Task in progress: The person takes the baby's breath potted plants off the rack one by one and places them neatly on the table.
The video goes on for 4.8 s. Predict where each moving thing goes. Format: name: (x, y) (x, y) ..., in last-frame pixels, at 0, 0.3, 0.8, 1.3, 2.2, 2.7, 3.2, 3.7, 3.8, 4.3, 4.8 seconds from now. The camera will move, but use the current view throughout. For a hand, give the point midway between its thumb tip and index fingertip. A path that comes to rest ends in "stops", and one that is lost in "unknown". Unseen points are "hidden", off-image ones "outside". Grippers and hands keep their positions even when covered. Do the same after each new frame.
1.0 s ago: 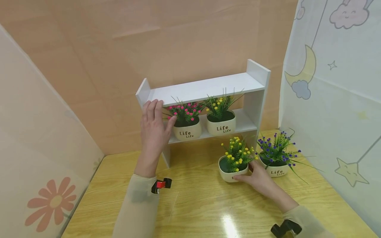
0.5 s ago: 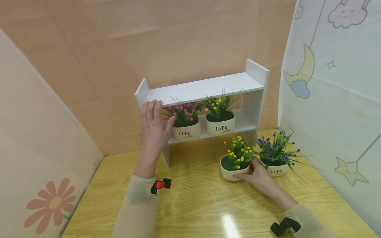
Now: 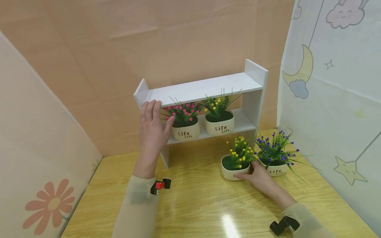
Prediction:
right hand: (244, 167) (245, 167) (244, 166) (245, 167) (245, 166) (251, 169) (254, 171) (257, 172) (258, 171) (259, 169) (257, 164)

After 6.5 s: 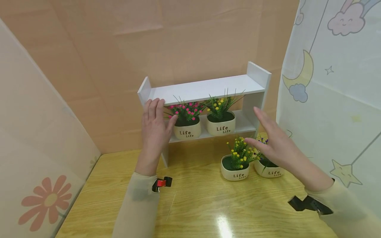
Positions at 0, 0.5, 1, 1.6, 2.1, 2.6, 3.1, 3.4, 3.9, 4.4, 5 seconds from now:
right hand: (254, 124) (256, 113) (253, 105) (249, 99) (247, 98) (246, 99) (245, 101) stops

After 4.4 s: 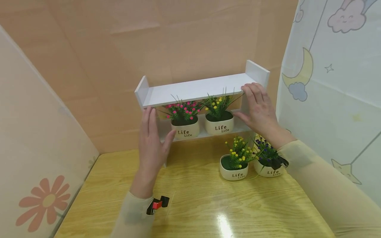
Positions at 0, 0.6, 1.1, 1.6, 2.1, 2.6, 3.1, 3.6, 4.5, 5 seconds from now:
left hand: (166, 119) (168, 130) (171, 133) (173, 132) (175, 127) (178, 124) (183, 120) (185, 120) (183, 121) (183, 123)

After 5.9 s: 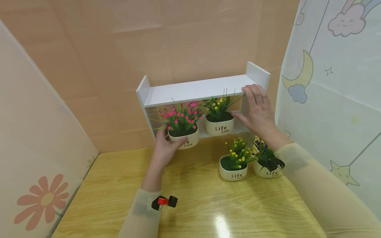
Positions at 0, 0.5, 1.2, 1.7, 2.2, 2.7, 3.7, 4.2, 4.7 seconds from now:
cream pot with pink flowers: (183, 130) (182, 134) (185, 142) (188, 149) (194, 155) (198, 160) (199, 166) stops
left hand: (181, 130) (181, 135) (184, 144) (185, 151) (192, 157) (198, 163) (199, 167) stops

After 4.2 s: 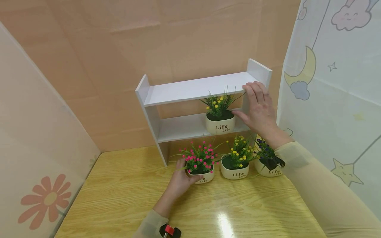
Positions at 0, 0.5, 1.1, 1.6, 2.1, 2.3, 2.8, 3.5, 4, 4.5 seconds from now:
left hand: (199, 167) (199, 168) (199, 168) (196, 165) (191, 163) (189, 161) (184, 157) (187, 143) unknown

